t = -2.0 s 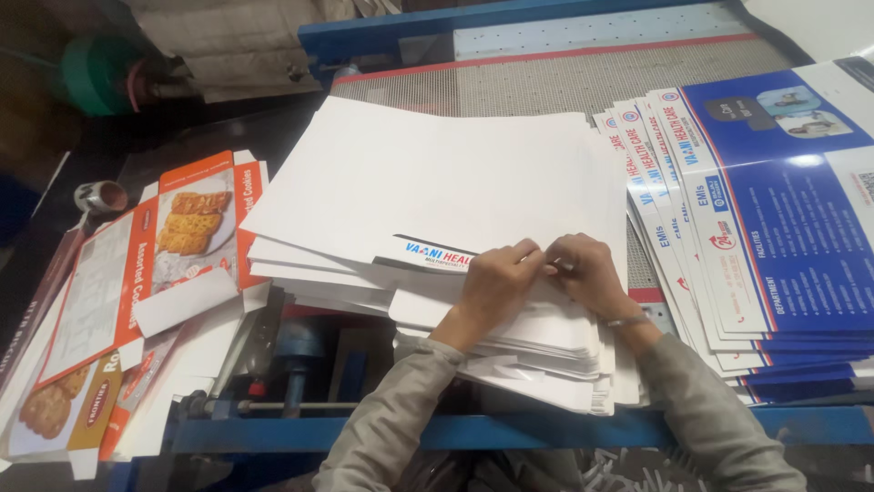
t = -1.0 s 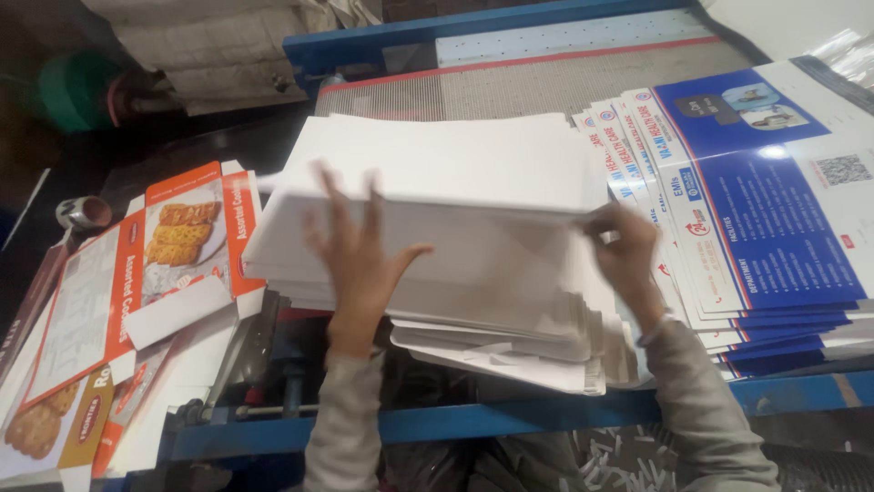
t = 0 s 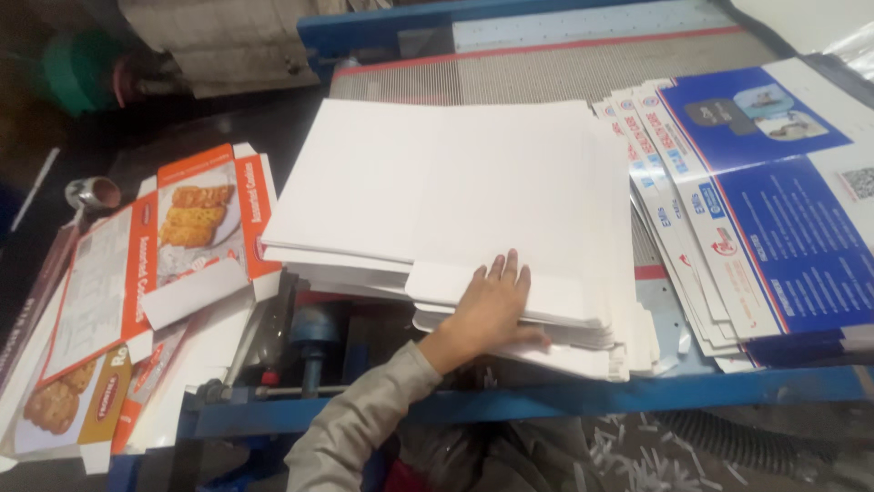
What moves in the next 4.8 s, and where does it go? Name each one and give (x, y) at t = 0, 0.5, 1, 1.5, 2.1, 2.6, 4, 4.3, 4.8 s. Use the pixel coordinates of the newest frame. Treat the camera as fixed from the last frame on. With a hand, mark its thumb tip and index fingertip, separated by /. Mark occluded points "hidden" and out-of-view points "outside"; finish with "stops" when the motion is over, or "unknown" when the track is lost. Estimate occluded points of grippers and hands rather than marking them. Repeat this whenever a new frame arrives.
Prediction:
blue and white printed card folder: (437, 191) (437, 191) (429, 182) (433, 175) (440, 184) (433, 167) (430, 170) (422, 170) (438, 173)
left hand: (543, 345)/(522, 261) (551, 349)/(521, 273) (523, 203)/(523, 211) (515, 198)/(517, 212) (517, 248)/(518, 238) (517, 260)/(523, 254) (505, 249)/(503, 248) (510, 259)/(507, 248) (457, 217)/(434, 214)
right hand: (765, 289)/(789, 243) (582, 323)/(574, 305) (553, 282)/(548, 250) (486, 324)/(458, 303) (532, 249)/(533, 235) (532, 260)/(527, 245) (552, 277)/(553, 264) (537, 260)/(537, 257) (593, 245)/(596, 241)

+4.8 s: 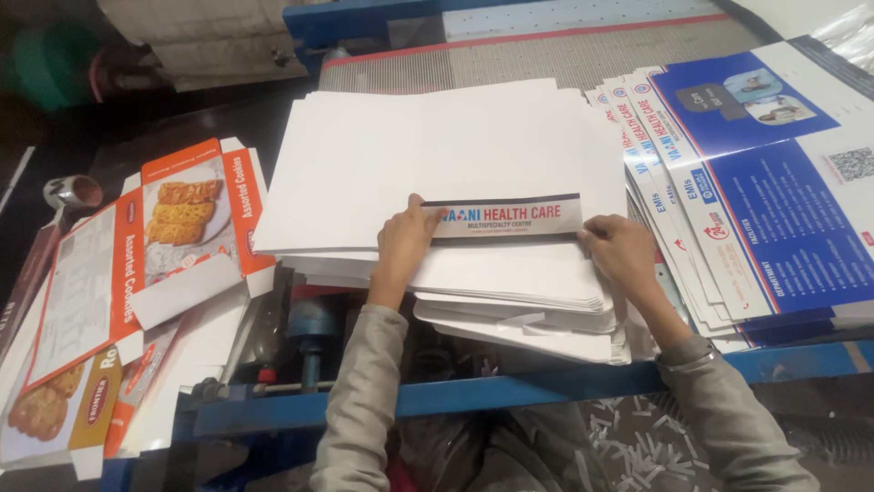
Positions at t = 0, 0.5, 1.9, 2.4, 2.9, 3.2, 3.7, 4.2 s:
blue and white printed card folder: (426, 167) (425, 172) (416, 173) (434, 159) (445, 154) (449, 160) (449, 172) (462, 190)
left hand: (446, 211)/(422, 209) (447, 233)/(469, 193) (485, 239)/(475, 201) (536, 254)/(510, 210) (561, 228)/(551, 219) (565, 230)/(555, 234) (532, 283)/(522, 275) (505, 294)/(504, 287)
right hand: (581, 234)/(584, 230) (574, 233)/(580, 236) (497, 196)/(507, 150) (553, 232)/(552, 218) (561, 233)/(563, 223) (561, 244)/(563, 235) (541, 293)/(537, 269) (526, 295)/(521, 291)

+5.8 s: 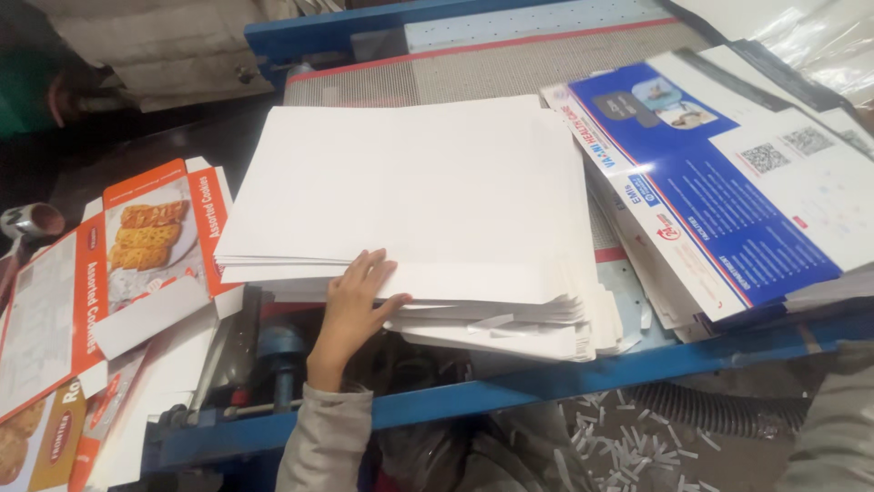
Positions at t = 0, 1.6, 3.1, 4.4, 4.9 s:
blue and white printed card folder: (724, 178) hidden (708, 169) stops
blue and white printed card folder: (403, 194) (403, 194) (398, 225) (404, 216) (401, 209)
left hand: (407, 298)/(389, 264) (418, 336)/(400, 272) (505, 324)/(496, 320) (480, 341)/(482, 335) (479, 337)/(480, 329)

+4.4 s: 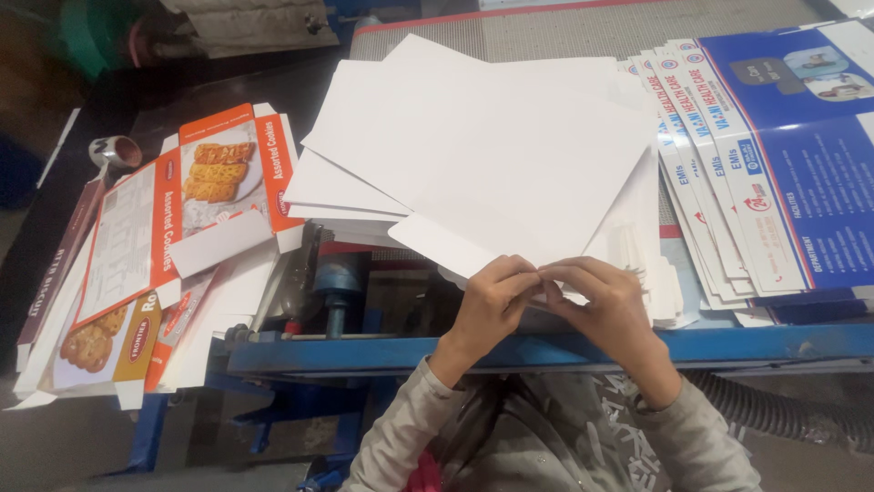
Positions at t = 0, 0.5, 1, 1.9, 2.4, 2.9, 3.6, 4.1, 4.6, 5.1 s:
blue and white printed card folder: (478, 153) (475, 146) (473, 150) (466, 139) (443, 144) (445, 135) (436, 150) (448, 144) (456, 136) (458, 146)
left hand: (536, 286)/(539, 280) (535, 283)/(538, 275) (538, 282)/(538, 275) (512, 236)/(504, 201) (468, 198)/(464, 164) (490, 213)/(511, 192) (513, 257)/(506, 208) (562, 261)/(543, 210) (586, 251)/(566, 196) (586, 250)/(567, 197)
right hand: (549, 284)/(545, 270) (550, 275)/(553, 265) (561, 272)/(563, 266) (601, 226)/(601, 220) (602, 199)/(608, 203) (520, 208)/(508, 162) (533, 192)/(540, 154) (558, 211)/(556, 162) (589, 224)/(582, 187) (606, 189)/(597, 177)

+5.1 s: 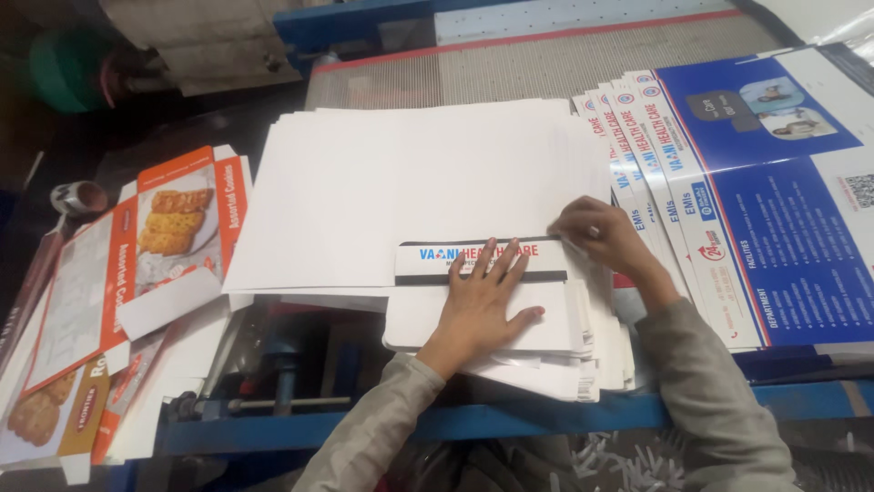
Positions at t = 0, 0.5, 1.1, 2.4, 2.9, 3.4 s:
blue and white printed card folder: (407, 198) (419, 211) (420, 244) (541, 108) (785, 217) (785, 217)
left hand: (539, 311)/(521, 251) (549, 342)/(528, 284) (511, 375)/(510, 368) (465, 404)/(427, 309) (447, 370)/(418, 304) (520, 370)/(503, 296)
right hand: (564, 239)/(553, 226) (548, 302)/(540, 286) (526, 363)/(525, 352) (779, 196)/(769, 191) (789, 220)/(800, 190) (723, 326)/(740, 265)

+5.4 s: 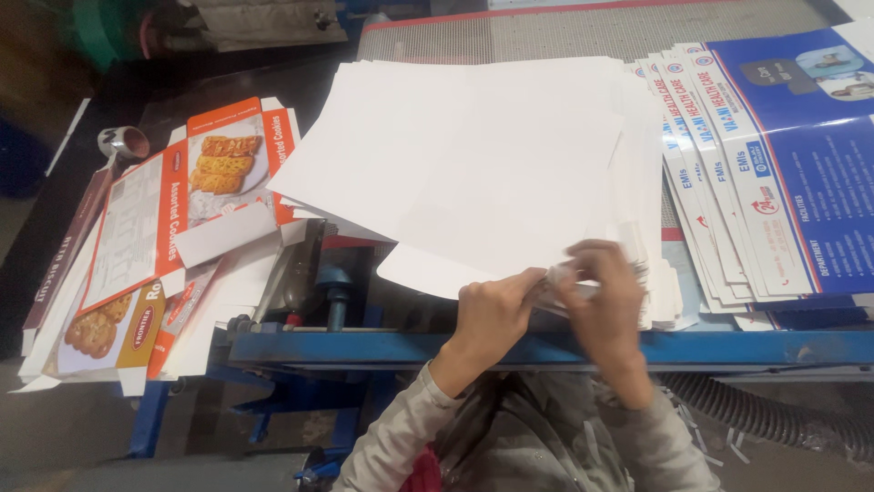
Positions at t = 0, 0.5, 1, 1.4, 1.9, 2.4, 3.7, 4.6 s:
blue and white printed card folder: (451, 167) (459, 167) (461, 140) (442, 136) (437, 142) (457, 153) (488, 184) (471, 190)
left hand: (541, 285)/(543, 274) (539, 283)/(537, 273) (481, 239)/(465, 222) (489, 190)/(461, 160) (476, 212)/(518, 192) (547, 269)/(540, 244) (555, 313)/(535, 324) (555, 336)/(541, 345)
right hand: (575, 272)/(583, 264) (619, 318)/(632, 308) (599, 240)/(606, 238) (599, 184)/(605, 186) (591, 215)/(583, 186) (565, 270)/(570, 248) (549, 331)/(553, 328) (548, 352)/(557, 341)

